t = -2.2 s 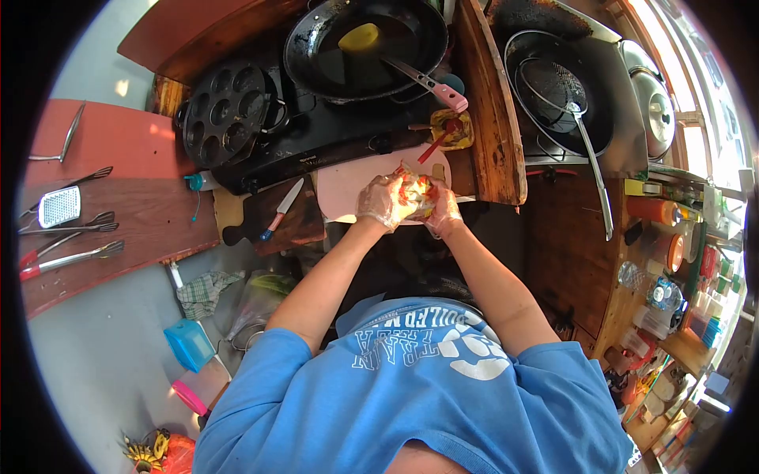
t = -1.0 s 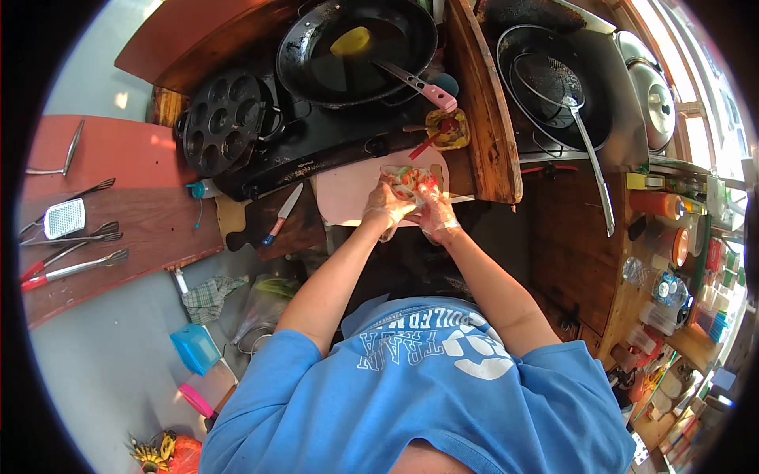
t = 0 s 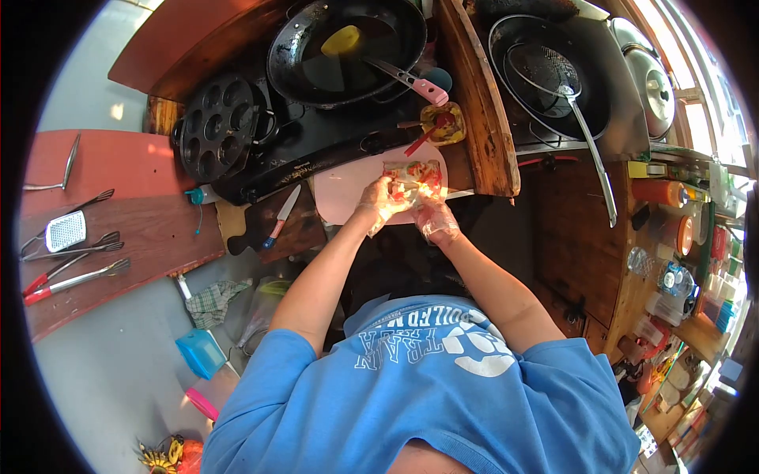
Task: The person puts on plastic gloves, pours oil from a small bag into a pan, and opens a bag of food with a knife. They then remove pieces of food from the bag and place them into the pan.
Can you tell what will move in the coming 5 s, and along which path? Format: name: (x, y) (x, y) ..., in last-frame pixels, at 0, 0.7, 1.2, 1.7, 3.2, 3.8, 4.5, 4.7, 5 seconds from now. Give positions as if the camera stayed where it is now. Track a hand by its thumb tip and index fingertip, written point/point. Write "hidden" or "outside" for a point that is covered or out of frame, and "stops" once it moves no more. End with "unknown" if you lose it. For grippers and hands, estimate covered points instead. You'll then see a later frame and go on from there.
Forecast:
clear plastic food bag with red print: (413, 180) (419, 181) (423, 182) (418, 181) (438, 181) stops
bunch of pale food sticks: hidden hidden (400, 172) (357, 171) stops
left hand: (404, 186)/(399, 177) (410, 183)/(407, 186) (403, 176)/(405, 168) (358, 177)/(350, 170) (429, 188)/(422, 173) (427, 181)/(426, 167) (429, 186)/(428, 162) (424, 195)/(422, 183) (435, 188)/(435, 172)
right hand: (424, 191)/(422, 182) (433, 189)/(431, 180) (417, 186)/(430, 174) (427, 182)/(434, 174) (448, 173)/(444, 181) (445, 180)/(444, 180) (447, 173)/(440, 180) (444, 173)/(437, 178) (452, 166)/(435, 169)

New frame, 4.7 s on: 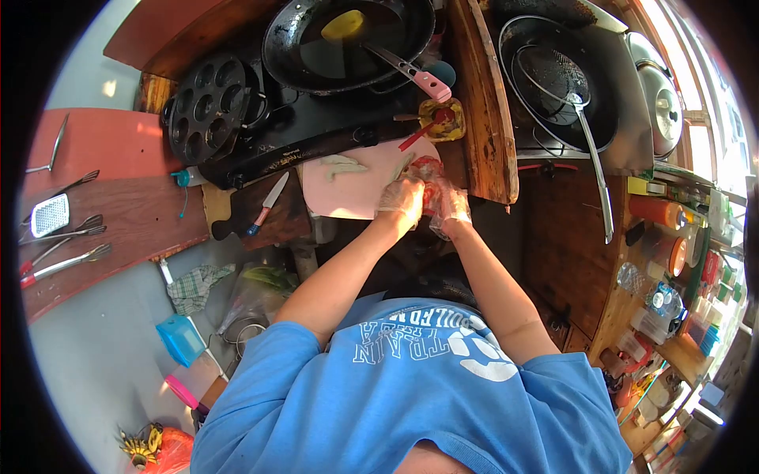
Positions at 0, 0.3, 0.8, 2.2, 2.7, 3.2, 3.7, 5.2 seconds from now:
clear plastic food bag with red print: (428, 179) (434, 180) (432, 173) (443, 161) (432, 162) stops
small knife with pink and blue handle: (270, 201) (270, 201) (270, 201) (268, 203) (338, 217) (339, 205) (351, 201) (362, 207)
bunch of pale food sticks: hidden hidden (395, 180) (374, 171) (374, 171) hidden hidden hidden
left hand: (416, 193)/(415, 179) (428, 186)/(429, 170) (403, 184)/(404, 170) (265, 225)/(262, 204) (343, 225)/(344, 212) (335, 220)/(331, 202) (354, 215)/(350, 191) (360, 220)/(359, 202)
right hand: (439, 171)/(431, 175) (448, 165)/(429, 166) (442, 165)/(436, 161) (405, 177)/(409, 169) (386, 181)/(392, 171) (364, 204)/(362, 208) (365, 203)/(364, 205) (393, 205)/(404, 195)

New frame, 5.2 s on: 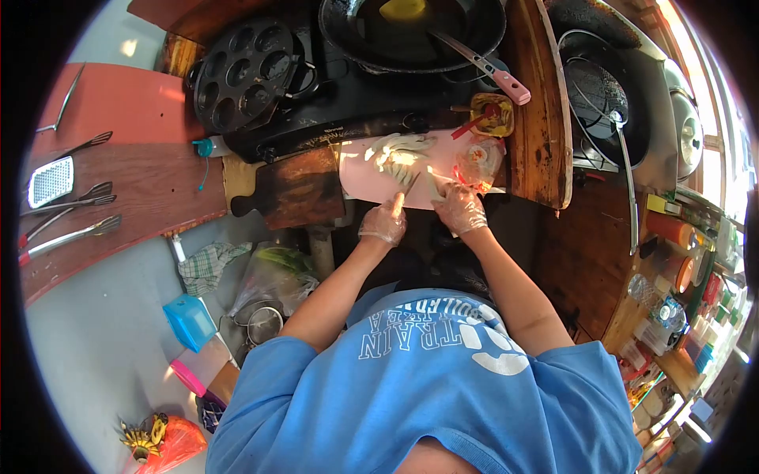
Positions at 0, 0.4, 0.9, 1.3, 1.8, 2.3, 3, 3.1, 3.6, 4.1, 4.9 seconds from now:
small knife with pink and blue handle: (404, 194) (422, 187) (427, 180) (421, 189) (426, 190) (406, 179) (429, 186) (431, 179) (414, 188) (424, 178) (421, 178)
left hand: (400, 207)/(401, 188) (416, 206)/(421, 182) (426, 198)/(426, 176) (420, 204)/(419, 187) (426, 207)/(424, 187) (409, 198)/(406, 175) (425, 203)/(426, 183) (428, 200)/(427, 180) (415, 208)/(412, 187) (425, 196)/(424, 171) (420, 194)/(417, 167)
right hand: (436, 196)/(447, 186) (440, 199)/(443, 188) (440, 192)/(433, 180) (440, 188)/(440, 186) (417, 155)/(424, 150) (443, 182)/(446, 184) (441, 188)/(439, 192) (439, 188)/(437, 194) (439, 184)/(438, 187) (425, 148)/(429, 132) (441, 194)/(444, 185)

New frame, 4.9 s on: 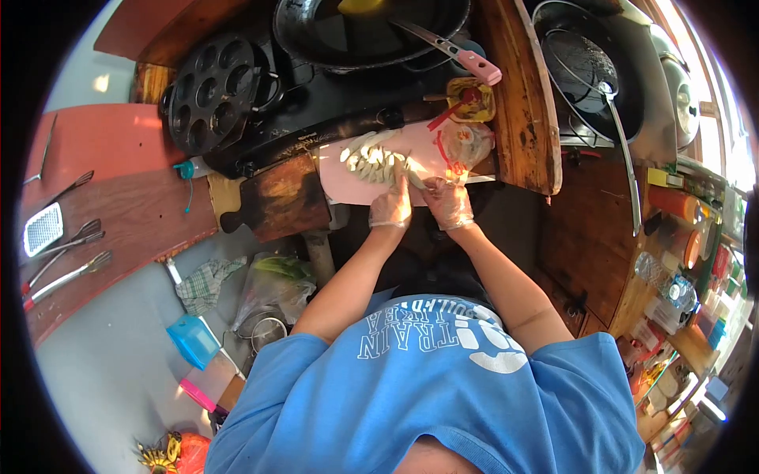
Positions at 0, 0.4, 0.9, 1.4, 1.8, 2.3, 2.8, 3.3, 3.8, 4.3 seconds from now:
small knife with pink and blue handle: (403, 174) (409, 179) (402, 179) (416, 187) (401, 181) (412, 178) (418, 174) (404, 183) (283, 209) (280, 216)
left hand: (404, 192)/(398, 164) (408, 196)/(409, 172) (402, 198)/(402, 178) (414, 202)/(413, 182) (400, 204)/(396, 181) (410, 194)/(414, 165) (419, 190)/(422, 165) (396, 203)/(399, 184) (284, 217)/(282, 205) (377, 188)/(369, 168)
right hand: (426, 189)/(428, 179) (427, 186)/(430, 173) (423, 182)/(423, 170) (396, 138)/(393, 129) (412, 164)/(417, 154) (425, 188)/(424, 189) (427, 186)/(432, 190) (429, 187)/(437, 196) (426, 182)/(433, 163) (430, 181)/(430, 160)

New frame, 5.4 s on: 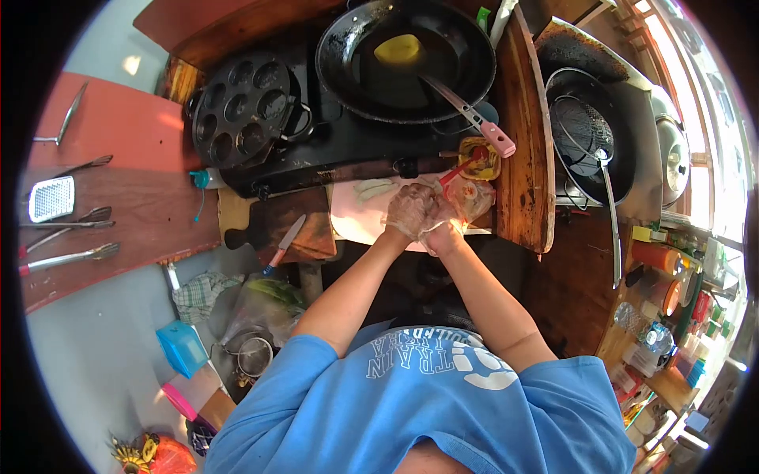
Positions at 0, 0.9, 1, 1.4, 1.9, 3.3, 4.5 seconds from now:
bunch of pale food sticks: (427, 213) (401, 82) (399, 93) (394, 83) stops
left hand: (437, 205)/(432, 193) (401, 75)/(398, 68) (387, 71)/(382, 60) (368, 236)/(369, 215) (429, 221)/(439, 186) (420, 93)/(407, 98) (467, 300)/(463, 298)
right hand: (436, 189)/(424, 184) (382, 52)/(376, 52) (379, 54)/(374, 48) (411, 119)/(394, 99) (419, 252)/(406, 255) (481, 122)/(398, 102) (563, 209)/(559, 209)

